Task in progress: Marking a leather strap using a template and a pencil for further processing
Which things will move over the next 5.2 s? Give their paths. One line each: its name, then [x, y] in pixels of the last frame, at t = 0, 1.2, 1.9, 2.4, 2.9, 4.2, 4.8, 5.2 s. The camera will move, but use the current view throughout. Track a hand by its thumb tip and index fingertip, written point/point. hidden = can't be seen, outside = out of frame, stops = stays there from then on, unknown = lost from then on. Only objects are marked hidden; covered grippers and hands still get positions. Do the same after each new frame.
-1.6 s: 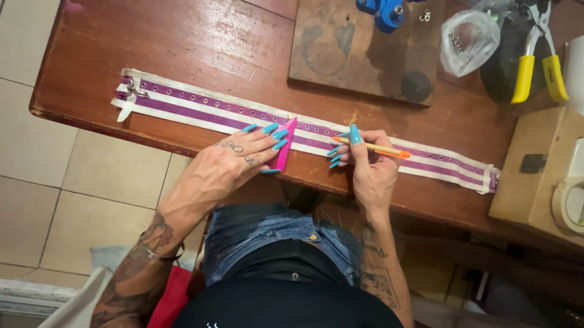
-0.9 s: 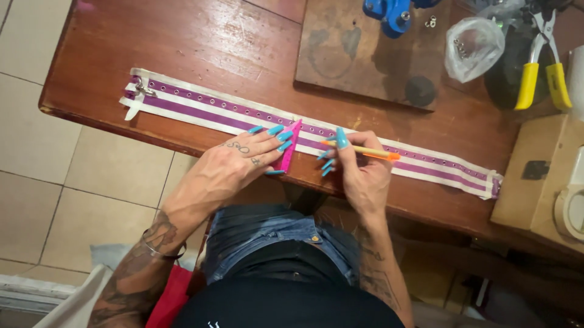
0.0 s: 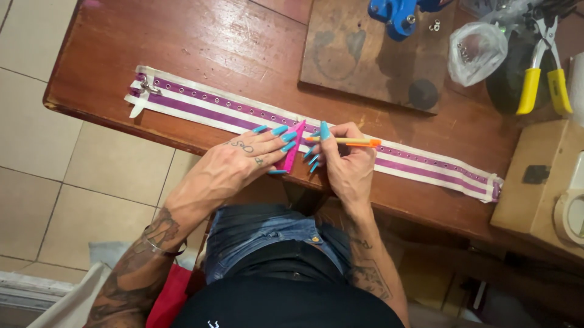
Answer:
white and purple striped strap: [315, 138] [315, 138] [315, 138] [315, 138] [337, 148] [358, 149] stops
pink triangular template: [291, 149] [291, 148] [292, 148] [290, 147] [318, 159] [329, 159] stops
orange mechanical pencil: [343, 141] [338, 142] [338, 143] [342, 142] [393, 169] [404, 146] stops
left hand: [281, 168]/[292, 152] [281, 167]/[294, 151] [280, 168]/[293, 151] [279, 167]/[288, 154] [307, 177]/[316, 163] [320, 179]/[330, 162] stops
right hand: [323, 130]/[320, 138] [316, 133]/[316, 140] [313, 133]/[312, 141] [319, 133]/[317, 139] [373, 170]/[374, 141] [394, 132]/[386, 128] [391, 134]/[383, 129] [387, 135]/[381, 129]

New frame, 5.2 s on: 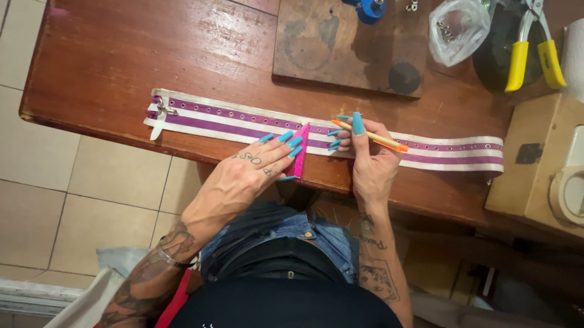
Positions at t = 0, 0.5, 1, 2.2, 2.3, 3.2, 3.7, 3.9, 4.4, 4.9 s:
pink triangular template: [298, 152] [297, 153] [297, 152] [297, 153] [298, 152] [285, 154] stops
orange mechanical pencil: [370, 135] [369, 136] [346, 143] [342, 143] [342, 145] [360, 143] stops
left hand: [290, 174]/[299, 155] [288, 175]/[298, 157] [285, 174]/[294, 157] [285, 175]/[295, 158] [285, 174]/[295, 157] [275, 175]/[282, 158] stops
right hand: [355, 124]/[350, 118] [356, 124]/[350, 120] [327, 134]/[328, 138] [320, 136]/[320, 142] [321, 137]/[319, 143] [342, 133]/[341, 137] [342, 131]/[341, 136] [341, 132]/[341, 136] stops

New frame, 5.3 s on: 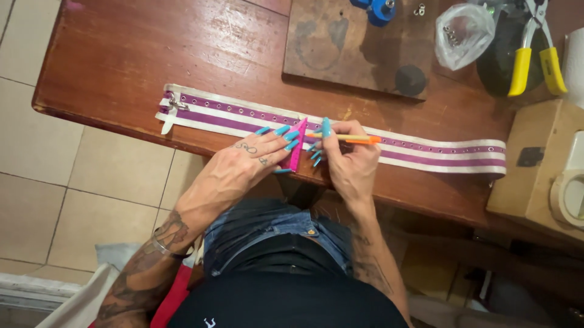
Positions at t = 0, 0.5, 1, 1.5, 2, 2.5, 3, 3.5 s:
pink triangular template: [295, 147] [294, 146] [295, 145] [294, 146] [283, 143] stops
orange mechanical pencil: [343, 138] [339, 136] [341, 136] [339, 136] [352, 133] [356, 133] [354, 135] [329, 135]
left hand: [283, 166]/[294, 151] [282, 166]/[292, 151] [282, 166]/[293, 149] [282, 167]/[293, 150] [270, 163]/[280, 148] stops
right hand: [323, 127]/[323, 132] [317, 129]/[317, 135] [318, 129]/[318, 134] [317, 129]/[317, 135] [333, 123]/[334, 127] [341, 121]/[341, 125] [338, 122]/[338, 127] [307, 127]/[308, 132]

